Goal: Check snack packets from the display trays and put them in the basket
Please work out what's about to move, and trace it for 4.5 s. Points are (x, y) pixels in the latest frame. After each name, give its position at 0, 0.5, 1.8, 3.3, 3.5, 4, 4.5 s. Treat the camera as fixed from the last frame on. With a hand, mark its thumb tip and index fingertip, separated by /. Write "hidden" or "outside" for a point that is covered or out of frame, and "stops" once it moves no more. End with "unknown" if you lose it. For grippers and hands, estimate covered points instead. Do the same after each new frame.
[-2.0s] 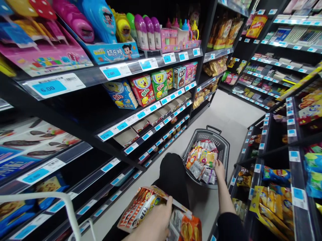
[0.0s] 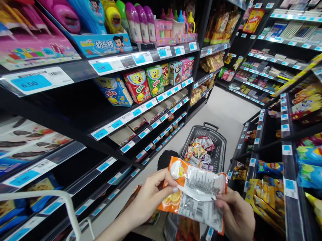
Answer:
orange QQ gummy candy packet: (194, 194) (195, 199) (195, 190) (195, 188) (196, 190) (197, 200) (200, 181)
left hand: (176, 187)/(173, 192) (181, 184)/(180, 186) unknown
right hand: (217, 202)/(216, 205) (223, 200)/(219, 202) (223, 192)/(223, 205) (214, 191)/(210, 192) (214, 192)/(212, 198) (217, 189)/(216, 191) (217, 186)/(215, 189)

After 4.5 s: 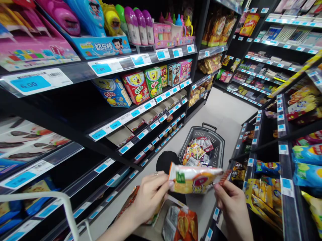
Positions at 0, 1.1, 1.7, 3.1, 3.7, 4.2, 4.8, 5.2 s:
orange QQ gummy candy packet: (197, 179) (204, 211) (192, 182) (199, 195) (209, 174) (198, 157) (195, 152) (195, 152)
orange QQ gummy candy packet: (181, 224) (181, 224) (181, 224) (181, 224) (181, 224) (181, 220) (167, 196) (179, 180)
left hand: (176, 179)/(171, 199) (184, 219)/(187, 178) (175, 183)/(177, 155) (173, 200)/(185, 186) (189, 213)/(184, 189) (168, 218)/(176, 212) (159, 193)/(158, 192) (154, 167)/(165, 161)
right hand: (214, 184)/(212, 188) (216, 193)/(216, 174) (209, 187)/(211, 172) (219, 210)/(213, 198) (223, 175)/(221, 177) (206, 153)/(206, 153) (191, 210)/(180, 183) (198, 193)/(196, 184)

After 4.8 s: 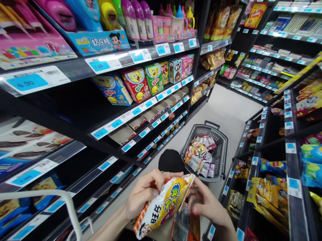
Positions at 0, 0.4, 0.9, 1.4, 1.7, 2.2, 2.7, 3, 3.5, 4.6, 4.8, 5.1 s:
orange QQ gummy candy packet: (165, 204) (181, 185) (181, 183) (183, 187) (187, 187) (195, 200) (192, 198) (195, 198) (196, 179) (195, 197) (194, 197) (194, 191)
left hand: (160, 194)/(159, 193) (155, 166)/(166, 160) (174, 199)/(162, 152) (175, 190)/(178, 191) (179, 186)/(179, 188) (175, 199)/(184, 185) (178, 181)/(164, 201) (179, 181)/(170, 198) (191, 205)/(195, 173) (184, 206)/(188, 191) (181, 202)/(187, 191) (184, 205)/(186, 181)
right hand: (193, 212)/(182, 183) (201, 194)/(198, 185) (207, 200)/(209, 178) (204, 196)/(202, 198) (209, 190)/(210, 196) (215, 199)/(214, 192) (215, 193)/(213, 204) (219, 193)/(217, 206) (193, 208)/(186, 199) (218, 197)/(217, 197) (220, 198)/(218, 199) (214, 192)/(214, 190)

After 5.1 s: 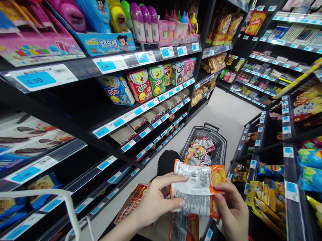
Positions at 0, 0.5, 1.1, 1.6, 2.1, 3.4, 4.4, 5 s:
orange QQ gummy candy packet: (198, 189) (197, 192) (198, 199) (195, 178) (196, 189) (189, 188) (199, 190) (205, 160)
orange QQ gummy candy packet: (185, 228) (185, 228) (185, 228) (185, 228) (185, 228) (185, 228) (185, 228) (182, 220)
left hand: (186, 204)/(188, 181) (180, 186)/(186, 187) (178, 180)/(180, 180) (175, 173)/(170, 189) (179, 175)/(180, 185) (180, 187)/(179, 190) (183, 181)/(178, 198) (191, 231)/(194, 218)
right hand: (215, 193)/(214, 191) (215, 194)/(213, 199) (221, 190)/(221, 193) (211, 186)/(209, 187) (218, 189)/(211, 182) (211, 197)/(206, 201) (222, 191)/(217, 196) (214, 161)/(216, 160)

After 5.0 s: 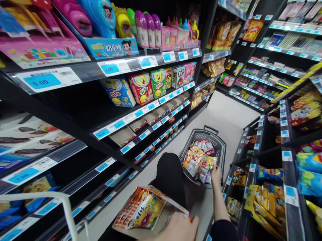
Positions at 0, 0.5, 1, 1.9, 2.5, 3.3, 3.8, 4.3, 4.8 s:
orange QQ gummy candy packet: (205, 163) (197, 155) (197, 155) hidden hidden hidden hidden hidden hidden
orange QQ gummy candy packet: (182, 224) (176, 220) (168, 203) (181, 201) (185, 197) (193, 195) (187, 193) (193, 184) (192, 193)
left hand: (191, 236)/(194, 223) outside/(195, 224) (157, 196)/(161, 193) (169, 209)/(173, 176) (173, 189)/(171, 197) (171, 202)/(181, 179) (174, 176)/(175, 183) (188, 201)/(187, 175) (181, 198)/(167, 158)
right hand: (214, 164)/(216, 163) (208, 181)/(208, 183) (198, 198)/(192, 183) (215, 213)/(206, 195) (210, 200)/(206, 204) (212, 203)/(213, 195) (210, 192)/(203, 191) (190, 205)/(177, 203) (207, 205)/(209, 186)

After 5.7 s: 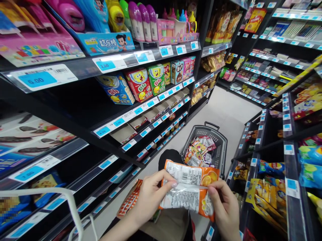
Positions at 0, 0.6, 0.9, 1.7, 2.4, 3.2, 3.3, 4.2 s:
orange QQ gummy candy packet: (190, 189) (197, 192) (196, 187) (200, 190) (196, 197) (188, 171) (187, 174) (189, 187)
left hand: (176, 180)/(173, 189) (174, 191)/(181, 176) unknown
right hand: (210, 187)/(208, 192) (214, 197)/(215, 189) (217, 187)/(220, 199) (223, 200)/(225, 195) (220, 201)/(222, 187) (198, 189)/(213, 168) (201, 189)/(218, 168) (212, 184)/(213, 186)

